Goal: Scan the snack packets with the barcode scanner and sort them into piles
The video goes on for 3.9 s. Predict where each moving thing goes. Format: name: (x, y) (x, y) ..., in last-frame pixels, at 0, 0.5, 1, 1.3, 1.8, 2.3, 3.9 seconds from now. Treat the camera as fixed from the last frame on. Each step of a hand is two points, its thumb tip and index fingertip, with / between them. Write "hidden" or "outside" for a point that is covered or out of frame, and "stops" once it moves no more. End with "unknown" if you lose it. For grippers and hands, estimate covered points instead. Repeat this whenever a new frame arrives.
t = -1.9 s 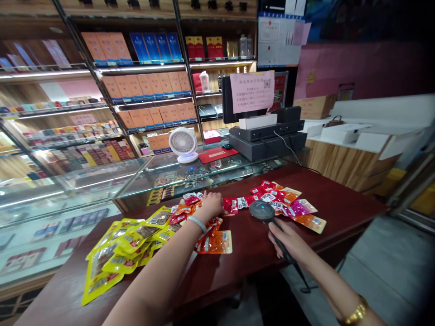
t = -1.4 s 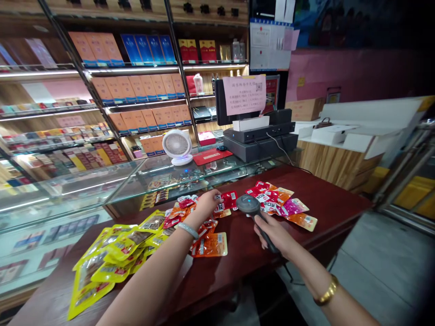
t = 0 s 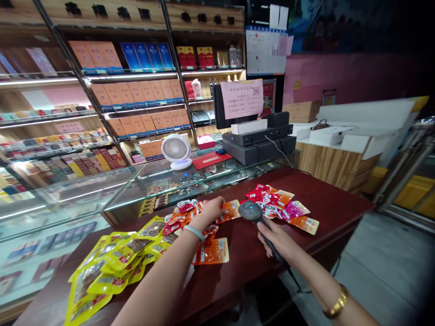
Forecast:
handheld barcode scanner: (254, 216) (263, 214) (265, 217) (259, 221) (240, 230) (241, 231) (266, 228)
orange snack packet: (230, 210) (242, 201) (258, 201) (258, 201) (258, 201) (258, 201) hidden
red and white snack packet: hidden hidden hidden (194, 229) (195, 228) (191, 219) (260, 202)
left hand: (225, 212)/(224, 205) (240, 206)/(236, 200) unknown
right hand: (258, 222)/(256, 227) (267, 219)/(263, 223) (268, 224)/(267, 227) (261, 230)/(262, 235) (243, 239)/(243, 244) (245, 242)/(246, 248) (271, 235)/(268, 238)

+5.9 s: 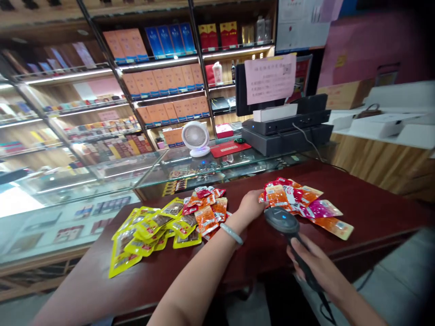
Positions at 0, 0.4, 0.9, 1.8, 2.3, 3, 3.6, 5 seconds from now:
handheld barcode scanner: (285, 226) (253, 231) (239, 233) (276, 222) (270, 225) (255, 230) (247, 238) (270, 230)
long orange snack packet: (275, 196) (253, 228) (253, 228) (253, 228) (253, 228) (253, 228) (253, 228) hidden
orange snack packet: (206, 219) (204, 217) (212, 219) (252, 211) (274, 206) (274, 206) (274, 206) hidden
red and white snack packet: hidden hidden hidden (211, 222) (211, 222) (210, 234) (213, 246) (272, 203)
left hand: (268, 203)/(267, 192) (206, 220)/(193, 216) (211, 232)/(205, 223) unknown
right hand: (289, 239)/(287, 244) (257, 242)/(257, 248) (242, 243)/(242, 249) (280, 231)/(278, 239) (273, 236)/(272, 243) (258, 241)/(261, 252) (252, 252)/(248, 250) (276, 242)/(274, 251)

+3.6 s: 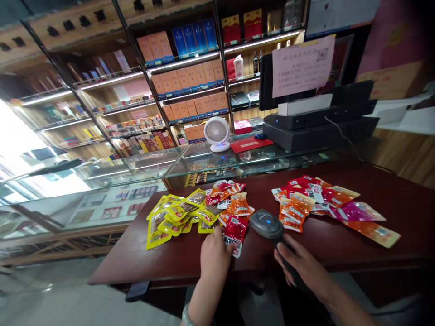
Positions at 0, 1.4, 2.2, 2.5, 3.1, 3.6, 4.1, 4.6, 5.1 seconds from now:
handheld barcode scanner: (271, 230) (296, 225) (282, 215) (287, 212) (317, 214) (283, 220) (272, 225) (295, 220) (313, 221)
red and white snack packet: (235, 234) (299, 198) (299, 198) (299, 198) hidden hidden hidden hidden hidden
orange snack packet: (239, 205) (239, 205) (243, 198) (252, 199) (303, 191) (309, 190) stops
orange snack packet: hidden hidden hidden hidden (243, 213) (243, 213) (246, 214) (274, 200) (298, 187)
left hand: (232, 243)/(224, 234) (244, 209)/(230, 205) (242, 207)/(239, 201) (252, 207)/(245, 200) (301, 198)/(298, 188) (236, 226)/(226, 216) (240, 226)/(233, 219) (263, 210)/(260, 203) (300, 227)/(282, 194)
right hand: (276, 243)/(271, 242) (303, 237)/(300, 246) (289, 225)/(287, 234) (294, 220)/(290, 229) (325, 223)/(318, 233) (289, 232)/(285, 237) (278, 235)/(274, 239) (304, 230)/(295, 231) (320, 231)/(313, 237)

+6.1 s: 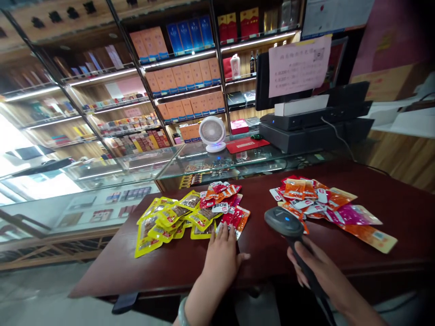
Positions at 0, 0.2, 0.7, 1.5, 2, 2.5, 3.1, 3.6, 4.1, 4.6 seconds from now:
handheld barcode scanner: (287, 228) (282, 232) (267, 235) (292, 232) (274, 238) (259, 256) (262, 268) (265, 242) (267, 218) (243, 185)
red and white snack packet: (230, 220) (235, 220) (239, 223) (274, 204) (274, 204) (274, 204) (274, 204) hidden hidden hidden
long orange snack packet: (241, 220) (241, 220) (241, 220) (241, 220) (239, 226) (229, 224) (237, 225) (265, 218) (265, 214) (265, 214)
left hand: (245, 252)/(235, 227) (238, 234)/(228, 224) (234, 238)/(229, 226) (263, 216)/(265, 209) (234, 233)/(228, 223) (223, 225)/(221, 223) (232, 229)/(231, 221) (263, 232)/(262, 228) (234, 215)/(237, 213) (221, 189)/(211, 189)
right hand: (293, 241)/(294, 254) (286, 244)/(289, 256) (272, 248)/(270, 253) (299, 245)/(295, 251) (280, 250)/(280, 258) (266, 273)/(266, 275) (268, 289)/(267, 286) unknown

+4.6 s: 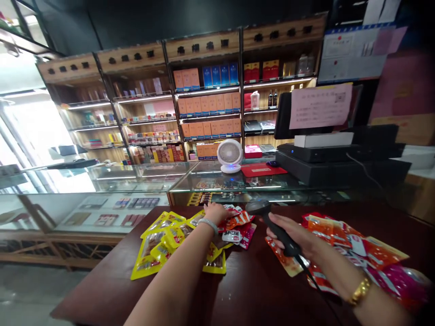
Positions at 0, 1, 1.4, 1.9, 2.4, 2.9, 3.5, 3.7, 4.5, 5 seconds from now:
handheld barcode scanner: (264, 214) (276, 213) (281, 211) (280, 211) (279, 211) (275, 214) stops
small red snack packet: hidden (245, 210) (257, 195) (263, 198) (278, 226) (278, 226) hidden hidden hidden hidden
small orange snack packet: hidden (218, 227) (218, 227) (218, 227) (218, 227) (234, 218) (260, 227) (270, 230) (267, 235) (267, 235)
small orange snack packet: hidden hidden hidden hidden hidden hidden hidden (249, 217) (249, 217) (259, 215)
left hand: (235, 214)/(223, 211) (228, 214)/(226, 214) (240, 197)/(239, 201) (249, 203)/(249, 207) (250, 218)/(250, 215) (229, 209)/(227, 209) unknown
right hand: (269, 215)/(270, 225) (281, 213)/(278, 222) (287, 210)/(287, 222) (287, 212)/(283, 221) (287, 212)/(290, 226) (283, 216)/(285, 228) (283, 216)/(284, 230) (284, 215)/(284, 227) (283, 216)/(286, 229) (283, 215)/(287, 231)

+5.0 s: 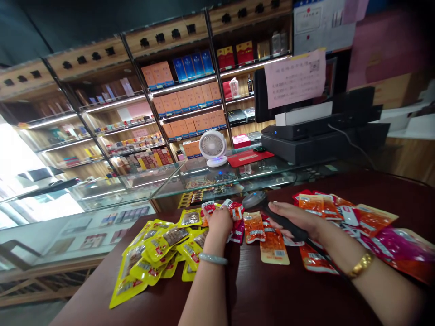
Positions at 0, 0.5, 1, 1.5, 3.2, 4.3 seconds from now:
handheld barcode scanner: (261, 204) (260, 204) (261, 202) (266, 226) (292, 232) (277, 253)
small orange snack packet: (232, 210) (234, 207) (219, 192) (227, 193) (281, 203) (289, 216)
small orange snack packet: hidden hidden hidden hidden (221, 219) (227, 231)
left hand: (235, 216)/(229, 211) (241, 218)/(226, 209) (224, 195)/(227, 198) (231, 199)/(234, 203) (301, 227)/(299, 214) (233, 240)/(216, 222)
right hand: (267, 202)/(274, 218) (267, 203)/(273, 218) (269, 202)/(273, 217) (269, 235)/(268, 245) (298, 245)/(291, 249) (284, 268)/(275, 266)

